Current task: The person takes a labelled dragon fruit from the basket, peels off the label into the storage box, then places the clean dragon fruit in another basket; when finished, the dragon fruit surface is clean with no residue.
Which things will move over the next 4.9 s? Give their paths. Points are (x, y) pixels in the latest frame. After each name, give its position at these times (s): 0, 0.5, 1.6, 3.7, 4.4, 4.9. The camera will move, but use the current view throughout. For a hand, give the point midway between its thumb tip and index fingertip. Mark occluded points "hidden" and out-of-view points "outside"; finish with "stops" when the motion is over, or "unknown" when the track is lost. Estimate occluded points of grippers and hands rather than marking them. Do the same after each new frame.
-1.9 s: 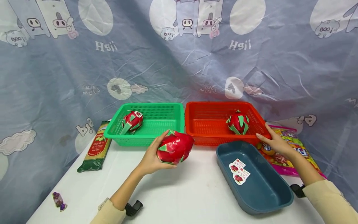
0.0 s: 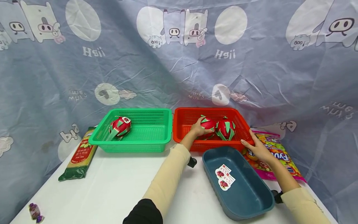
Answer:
left hand: (213, 124) (208, 129) (210, 125) (102, 137) stops

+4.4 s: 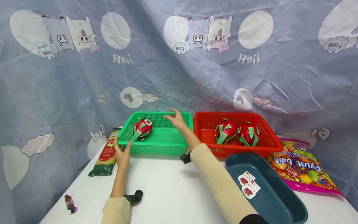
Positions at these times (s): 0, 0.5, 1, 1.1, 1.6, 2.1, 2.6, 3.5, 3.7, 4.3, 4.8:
right hand: (171, 111) (158, 114) (152, 118) (151, 119) (149, 122) (146, 125) (148, 126) (148, 128) (147, 129) (146, 127) (145, 124)

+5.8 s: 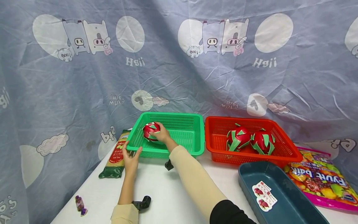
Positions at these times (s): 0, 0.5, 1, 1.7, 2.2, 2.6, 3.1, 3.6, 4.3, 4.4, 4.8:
red artificial dragon fruit with green leaves: (152, 131) (155, 122) (169, 110) (203, 175) (203, 185) (204, 185) (199, 191) (197, 192) (200, 192) (202, 192) (202, 196)
white sticker label with dragon fruit picture: hidden (152, 114) (163, 101) (196, 160) (199, 170) (204, 171) (193, 178) (188, 180) (195, 178) (198, 178) (206, 180)
right hand: (157, 127) (159, 118) (174, 108) (211, 170) (209, 181) (211, 182) (212, 193) (202, 183) (200, 185) (203, 186) (210, 192)

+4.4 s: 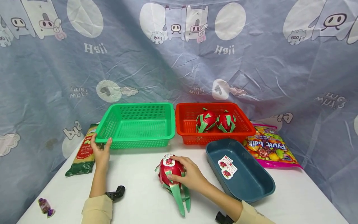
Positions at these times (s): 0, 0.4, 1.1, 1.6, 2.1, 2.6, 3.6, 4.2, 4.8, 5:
red artificial dragon fruit with green leaves: (172, 173) (172, 176) (172, 175) (170, 175) (170, 176) (171, 176) (175, 170) (175, 165) (171, 166) (173, 167)
white sticker label with dragon fruit picture: (168, 161) (175, 162) (174, 162) (175, 164) (176, 168) (176, 169) (180, 166) (182, 163) (177, 164) (179, 166)
right hand: (173, 167) (179, 171) (180, 171) (182, 173) (180, 174) (180, 174) (185, 170) (188, 165) (188, 163) (190, 161)

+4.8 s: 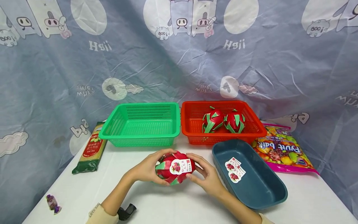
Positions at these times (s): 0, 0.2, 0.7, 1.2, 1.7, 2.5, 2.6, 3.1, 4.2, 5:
white sticker label with dragon fruit picture: (181, 166) (183, 169) (184, 170) (183, 170) (180, 170) (181, 170) (181, 171) (183, 174) (241, 176) (240, 180)
right hand: (192, 165) (194, 164) (195, 165) (195, 166) (192, 170) (193, 169) (193, 169) (192, 172) (249, 172) (244, 180)

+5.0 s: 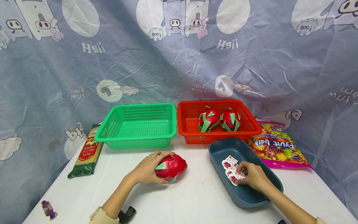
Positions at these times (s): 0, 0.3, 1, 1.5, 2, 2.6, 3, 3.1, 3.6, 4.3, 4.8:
red artificial dragon fruit with green leaves: (171, 167) (171, 167) (170, 167) (170, 167) (171, 167) (170, 168) (170, 169) (170, 168) (170, 167) (196, 95) (205, 109)
left hand: (175, 169) (175, 169) (175, 169) (174, 169) (174, 169) (174, 169) (174, 169) (174, 169) (175, 165) (199, 97) (209, 108)
right hand: (240, 178) (240, 178) (240, 178) (240, 177) (240, 174) (260, 116) (258, 120) (258, 123) (258, 125) stops

